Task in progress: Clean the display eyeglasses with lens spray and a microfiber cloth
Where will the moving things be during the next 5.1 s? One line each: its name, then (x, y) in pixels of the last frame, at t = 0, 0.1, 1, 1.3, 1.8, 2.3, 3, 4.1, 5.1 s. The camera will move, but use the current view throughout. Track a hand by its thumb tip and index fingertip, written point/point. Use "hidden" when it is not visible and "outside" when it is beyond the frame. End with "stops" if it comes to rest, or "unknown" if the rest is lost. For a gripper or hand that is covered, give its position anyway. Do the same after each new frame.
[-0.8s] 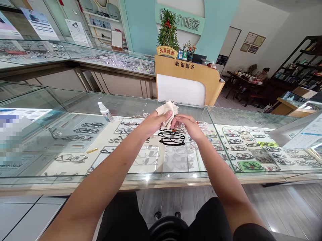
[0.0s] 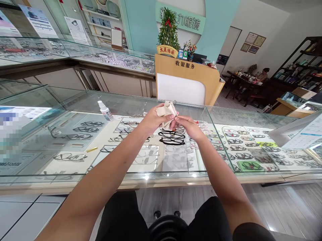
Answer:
beige microfiber cloth: (167, 111) (167, 111) (166, 108) (166, 109) (166, 110) (165, 111) (165, 111) (170, 122) (173, 124)
thin metal-frame eyeglasses: (175, 114) (175, 114) (174, 112) (175, 111) (174, 113) (172, 114) (173, 113) (183, 107) (182, 107)
left hand: (178, 117)/(175, 112) (178, 118)/(173, 111) (177, 113)/(172, 111) (177, 111)/(175, 116) (179, 114)/(176, 115) (175, 108)/(171, 115) (176, 112)/(173, 115) (177, 112)/(175, 116) (182, 122)/(178, 119)
right hand: (174, 118)/(173, 128) (173, 118)/(172, 128) (172, 119)/(169, 128) (172, 119)/(170, 127) (172, 119)/(169, 128) (170, 121)/(168, 131) (172, 120)/(170, 128) (182, 111)/(176, 115) (182, 110)/(175, 109)

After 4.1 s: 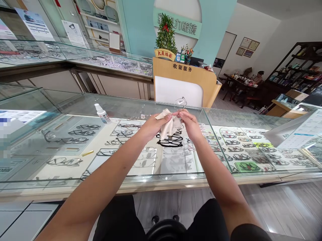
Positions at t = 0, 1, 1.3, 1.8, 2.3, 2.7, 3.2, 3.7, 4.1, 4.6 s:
left hand: (175, 115)/(173, 119) (180, 124)/(175, 121) (182, 123)/(178, 119) (177, 115)/(174, 120) (177, 116)/(178, 121) (180, 123)/(178, 122) (180, 119)/(178, 116) (176, 115)/(178, 120) (179, 118)/(177, 117) (181, 124)/(177, 125)
right hand: (179, 113)/(173, 118) (179, 112)/(172, 111) (177, 113)/(170, 112) (176, 112)/(166, 112) (180, 112)/(173, 114) (179, 112)/(172, 114) (177, 113)/(168, 120) (178, 113)/(170, 116) (176, 114)/(167, 117) (178, 113)/(172, 116)

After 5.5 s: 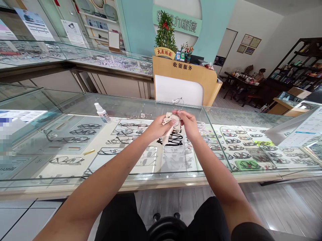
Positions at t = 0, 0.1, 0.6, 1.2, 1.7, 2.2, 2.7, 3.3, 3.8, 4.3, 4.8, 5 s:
beige microfiber cloth: (170, 125) (169, 124) (170, 124) (180, 150) (189, 161) (182, 160) stops
thin metal-frame eyeglasses: (179, 109) (179, 109) (179, 109) (193, 104) (191, 101) (172, 113) (177, 109) (169, 107) (170, 108) (174, 106) (171, 108) (171, 108)
left hand: (179, 120)/(176, 121) (180, 122)/(176, 120) (174, 111)/(174, 119) (184, 145)/(184, 144) (193, 168)/(194, 161) (176, 119)/(168, 103) (171, 113)/(160, 101) (166, 109)/(153, 101) (167, 109)/(155, 100) (167, 110)/(158, 98) (168, 110)/(154, 101) (168, 110)/(154, 101)
right hand: (177, 112)/(173, 113) (177, 112)/(172, 114) (178, 113)/(174, 115) (196, 104)/(191, 105) (194, 107)/(191, 110) (181, 116)/(179, 123) (201, 105)/(196, 104) (179, 114)/(187, 104) (178, 113)/(187, 107) (181, 112)/(190, 105) (181, 112)/(187, 104) (181, 112)/(187, 105)

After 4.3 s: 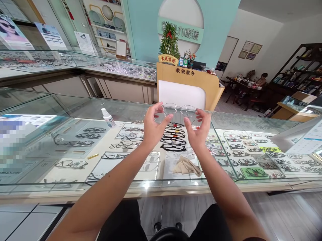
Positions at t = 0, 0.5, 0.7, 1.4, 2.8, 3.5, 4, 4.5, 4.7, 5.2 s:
thin metal-frame eyeglasses: (179, 112) (176, 114) (175, 114) (178, 112) (175, 113) (172, 107) (172, 110) (174, 112) stops
left hand: (172, 115)/(163, 104) (172, 116)/(160, 107) (173, 116)/(160, 107) (172, 114)/(162, 104) (173, 117)/(161, 106) (167, 113)/(156, 100) (170, 116)/(157, 105) (170, 116)/(159, 104) (170, 116)/(159, 104) (171, 117)/(162, 105)
right hand: (186, 118)/(195, 110) (185, 118)/(192, 110) (185, 118)/(191, 110) (185, 118)/(195, 109) (187, 118)/(191, 109) (181, 122)/(187, 107) (190, 116)/(188, 109) (192, 115)/(190, 114) stops

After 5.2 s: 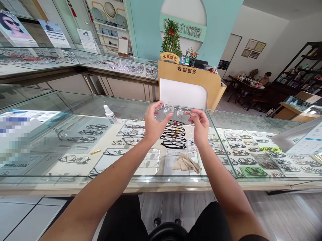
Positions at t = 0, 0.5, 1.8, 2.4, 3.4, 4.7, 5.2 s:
thin metal-frame eyeglasses: (176, 112) (176, 114) (176, 112) (177, 111) (141, 120) hidden (145, 113)
thin clear-rimmed eyeglasses: hidden (146, 119) (146, 119) (146, 119) (146, 119) (147, 116) (186, 111)
left hand: (171, 114)/(163, 103) (176, 120)/(173, 107) (179, 120)/(180, 120) (178, 119)/(178, 119) (146, 121)/(148, 120) (146, 117)/(148, 117) (180, 124)/(185, 120)
right hand: (192, 114)/(192, 112) (184, 117)/(182, 121) (180, 119)/(178, 120) (179, 121)/(175, 117) (191, 115)/(189, 127) (186, 116)/(184, 123) (181, 118)/(183, 125)

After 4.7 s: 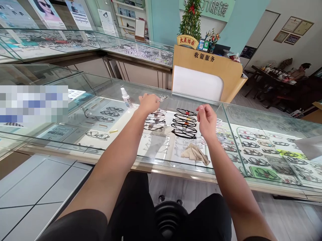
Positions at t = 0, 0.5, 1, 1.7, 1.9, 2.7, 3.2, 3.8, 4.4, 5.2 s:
thin clear-rimmed eyeglasses: (162, 100) (208, 96) (198, 95) (196, 98) (197, 98) (198, 100) (188, 86) (200, 100) (207, 97) (207, 97)
small lens spray bottle: (126, 97) (126, 97) (126, 97) (126, 97) (126, 97) (126, 97) (126, 97) (126, 97) (126, 97) (139, 84)
left hand: (159, 104)/(161, 103) (194, 113)/(198, 109) (197, 109)/(191, 111) (190, 105)/(186, 108) (190, 106)/(185, 110) (190, 108)/(187, 110) (182, 95)/(178, 99) (193, 109)/(190, 111) (136, 81)/(121, 80) (147, 79)/(144, 83)
right hand: (201, 105)/(197, 113) (195, 107)/(196, 115) (194, 108)/(195, 116) (206, 104)/(203, 106) (211, 104)/(212, 100) (194, 111)/(192, 111) (194, 114)/(193, 119) (186, 115)/(185, 110) (194, 110)/(190, 109) (195, 110)/(191, 109)

